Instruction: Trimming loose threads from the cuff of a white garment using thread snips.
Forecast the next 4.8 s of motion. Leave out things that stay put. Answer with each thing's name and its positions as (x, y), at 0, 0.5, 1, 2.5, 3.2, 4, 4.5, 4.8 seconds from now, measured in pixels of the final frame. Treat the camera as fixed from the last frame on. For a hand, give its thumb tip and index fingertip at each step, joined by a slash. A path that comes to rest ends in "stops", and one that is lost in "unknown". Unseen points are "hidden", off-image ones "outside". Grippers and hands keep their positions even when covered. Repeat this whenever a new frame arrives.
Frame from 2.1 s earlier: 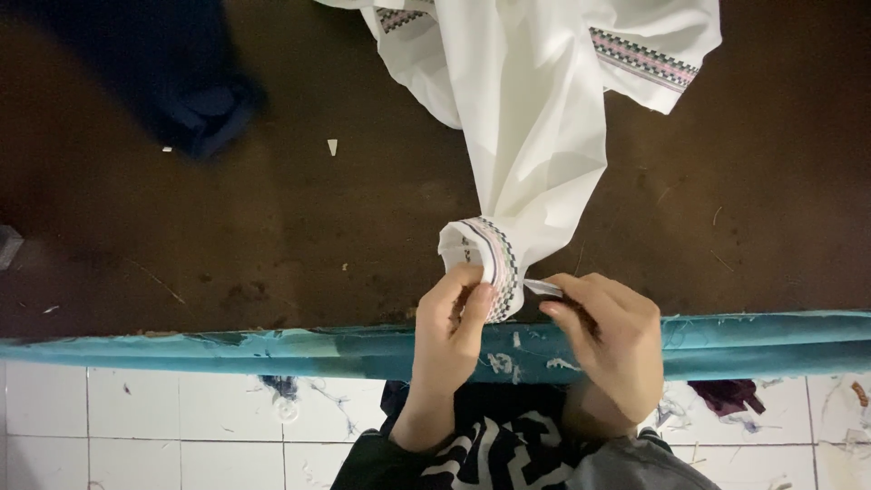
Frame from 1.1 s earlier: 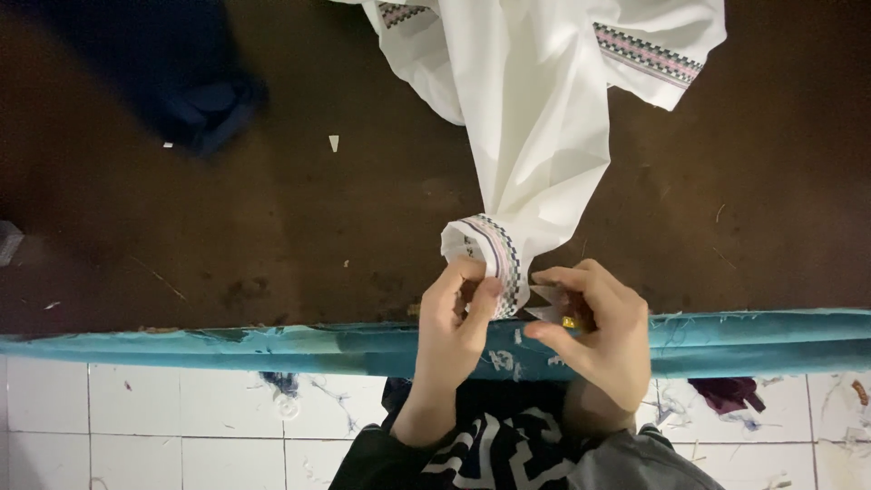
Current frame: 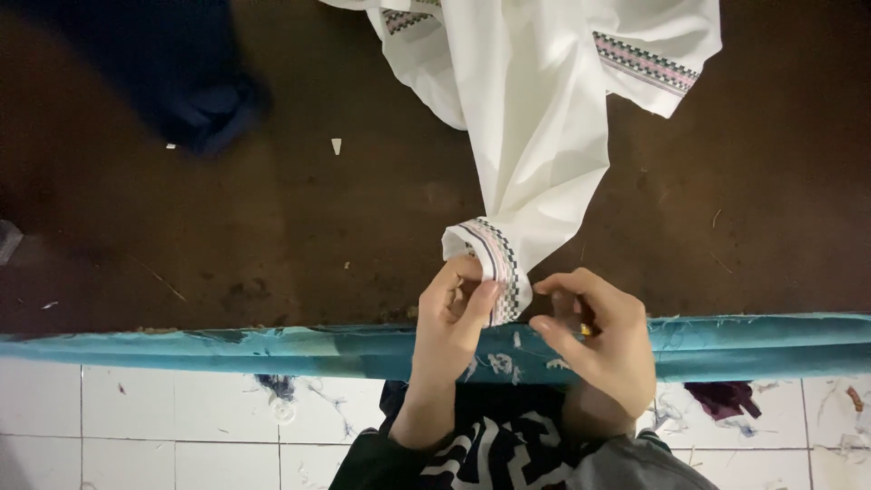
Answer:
thread snips: (572, 316) (552, 305) (549, 309) (567, 305) (586, 310) (555, 313) (548, 299) (582, 329)
left hand: (492, 283)/(491, 294) (490, 283)/(495, 300) (493, 287)/(498, 299) (502, 289)/(503, 289) (493, 290)/(495, 297) (487, 299)/(496, 305) (492, 296)/(502, 306) (511, 307)/(508, 284)
right hand: (535, 316)/(542, 298) (528, 313)/(551, 293) (524, 323)/(542, 298) (545, 313)/(553, 288) (555, 314)/(565, 286) (531, 321)/(537, 284) (531, 308)/(539, 273) (555, 334)/(558, 297)

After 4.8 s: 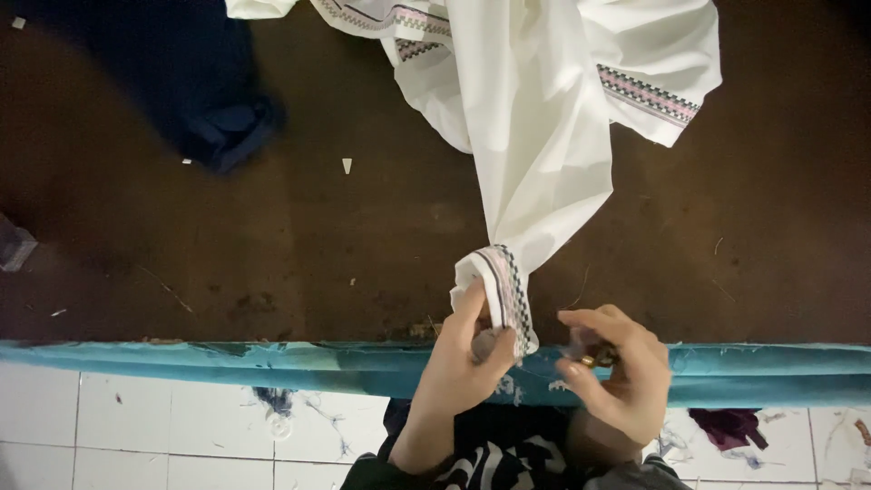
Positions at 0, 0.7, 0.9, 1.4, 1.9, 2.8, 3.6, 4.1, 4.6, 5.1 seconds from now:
white garment with embroidered trim: (539, 120) (540, 123) (537, 125) (534, 129) (541, 127) (540, 125) (541, 116) (527, 83) (545, 115) (543, 63)
thread snips: (588, 353) (543, 348) (538, 354) (550, 348) (564, 336) (620, 313) (560, 337) (584, 366) (647, 364) (568, 348)
left hand: (517, 328)/(515, 305) (495, 322)/(494, 323) (487, 317)/(489, 317) (487, 345)/(500, 317) (489, 331)/(485, 341) (478, 325)/(477, 350) (509, 316)/(498, 328) (520, 331)/(502, 348) (519, 317)/(513, 329) (521, 324)/(509, 342)
right hand: (561, 357)/(564, 320) (511, 347)/(519, 337) (514, 358)/(516, 340) (509, 355)/(521, 331) (531, 333)/(537, 315) (593, 297)/(587, 293) (531, 318)/(529, 324) (541, 359)/(543, 362) (613, 337)/(600, 346) (535, 333)/(532, 336)

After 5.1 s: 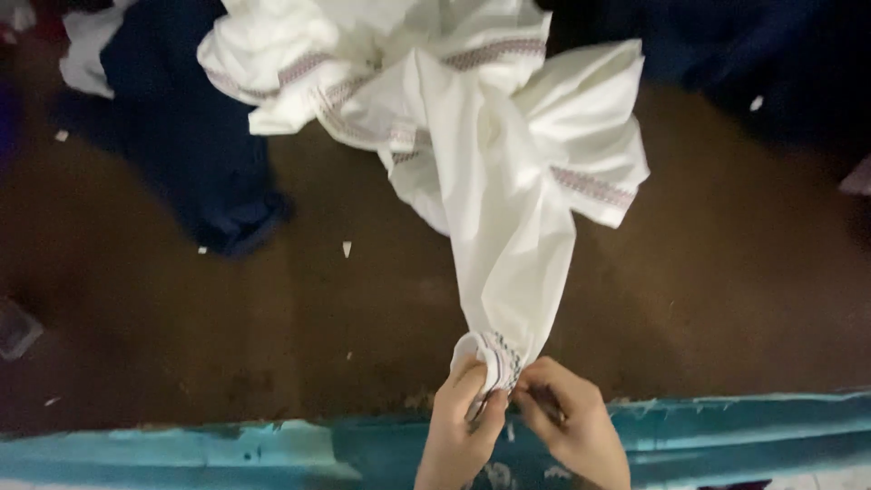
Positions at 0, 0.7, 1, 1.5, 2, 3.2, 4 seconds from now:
white garment with embroidered trim: (493, 170) (483, 170) (482, 161) (487, 167) (485, 160) (483, 197) (485, 204)
thread snips: (547, 403) (549, 410) (539, 399) (533, 367) (549, 369) (532, 396) (525, 386)
left hand: (502, 384)/(494, 403) (493, 368)/(476, 399) (481, 358)/(505, 324) (475, 337)/(486, 334) (488, 331)/(487, 337) (474, 370)/(473, 384) (464, 373)/(468, 392)
right hand: (516, 391)/(514, 395) (516, 394)/(513, 406) (503, 381)/(507, 395) (497, 355)/(498, 373) (515, 359)/(516, 378) (496, 379)/(499, 386) (512, 393)/(517, 377)

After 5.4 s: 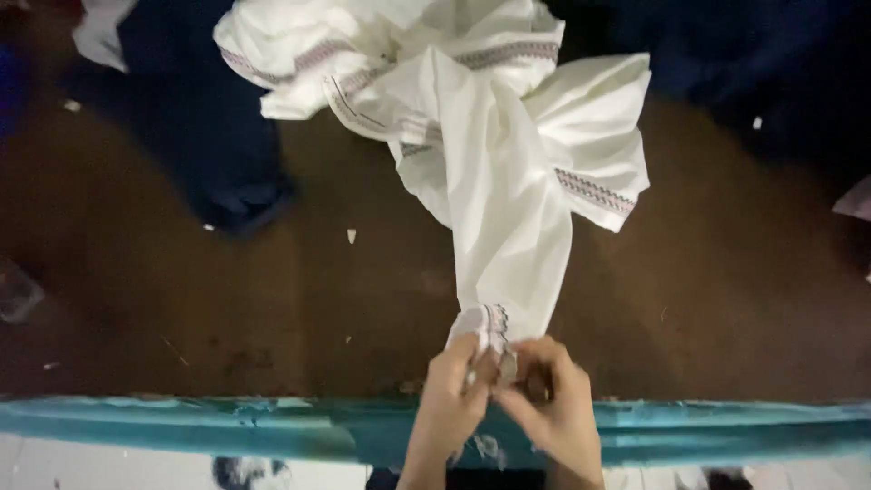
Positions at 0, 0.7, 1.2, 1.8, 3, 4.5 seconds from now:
white garment with embroidered trim: (498, 157) (471, 34) (476, 44) (471, 36) stops
thread snips: (536, 381) (608, 190) (586, 195) (578, 207) (583, 190) (571, 183)
left hand: (494, 347)/(480, 375) (502, 184)/(477, 217) (511, 179)/(497, 212) (501, 180)/(487, 220) (506, 170)/(484, 204) (485, 155)/(464, 203)
right hand: (494, 385)/(513, 355) (576, 218)/(591, 156) (555, 227)/(568, 169) (557, 234)/(584, 192) (567, 215)/(579, 170) (543, 200)/(570, 172)

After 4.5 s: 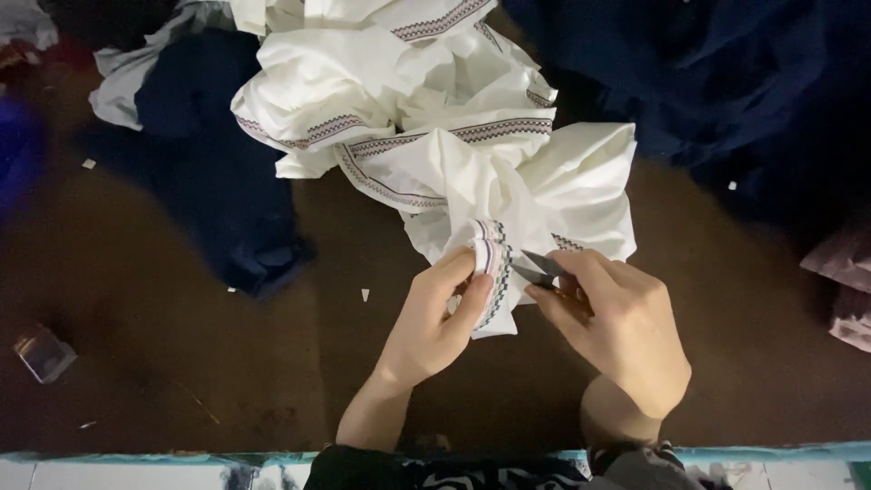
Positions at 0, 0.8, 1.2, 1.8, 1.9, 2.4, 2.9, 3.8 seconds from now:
thread snips: (557, 278) (570, 294) (574, 286) (566, 293) (545, 299) (552, 283) (545, 280) (557, 303)
left hand: (487, 271)/(470, 304) (481, 264)/(488, 276) (494, 269)/(514, 263) (488, 266)/(479, 297) (489, 265)/(488, 293) (492, 272)/(500, 289) (501, 281)/(513, 288) (504, 289)/(508, 299)
right hand: (534, 289)/(556, 268) (525, 329)/(538, 286) (530, 280)/(537, 291) (531, 315)/(551, 278) (523, 312)/(523, 290) (531, 297)/(554, 271) (526, 299)/(543, 269) (545, 320)/(542, 297)

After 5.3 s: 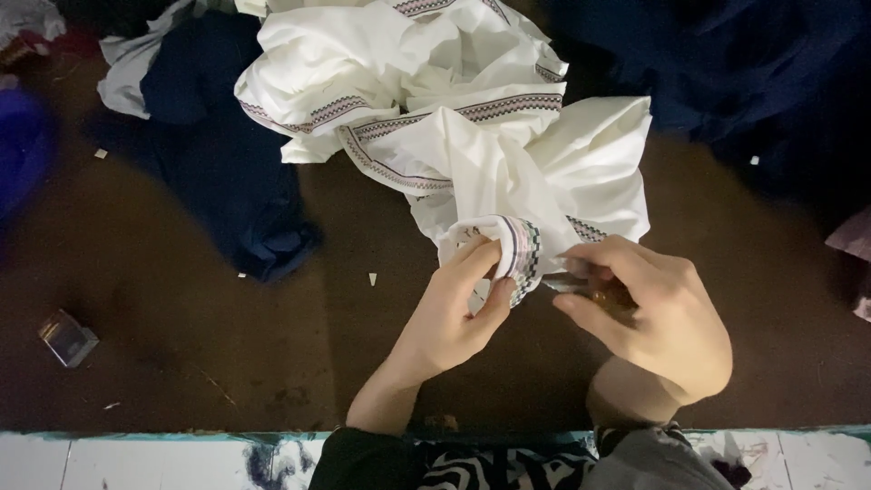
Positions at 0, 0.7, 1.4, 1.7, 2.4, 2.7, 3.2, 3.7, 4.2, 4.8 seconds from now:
thread snips: (588, 282) (577, 261) (573, 265) (572, 267) (562, 300) (577, 296) (566, 298) (569, 280) (562, 281) (571, 279)
left hand: (510, 279)/(518, 277) (508, 283)/(505, 289) (514, 282)/(516, 287) (516, 284)/(513, 289) (516, 281)/(519, 285) (509, 271)/(523, 262) (517, 267)/(514, 277) (509, 270)/(508, 284) (511, 272)/(516, 279) (511, 274)/(517, 275)
right hand: (560, 303)/(570, 262) (551, 274)/(576, 245) (549, 280)/(571, 247) (549, 282)/(570, 252) (540, 326)/(546, 286) (547, 322)/(563, 271) (543, 310)/(548, 279) (550, 298)/(570, 268) (546, 301)/(568, 273) (549, 296)/(578, 267)

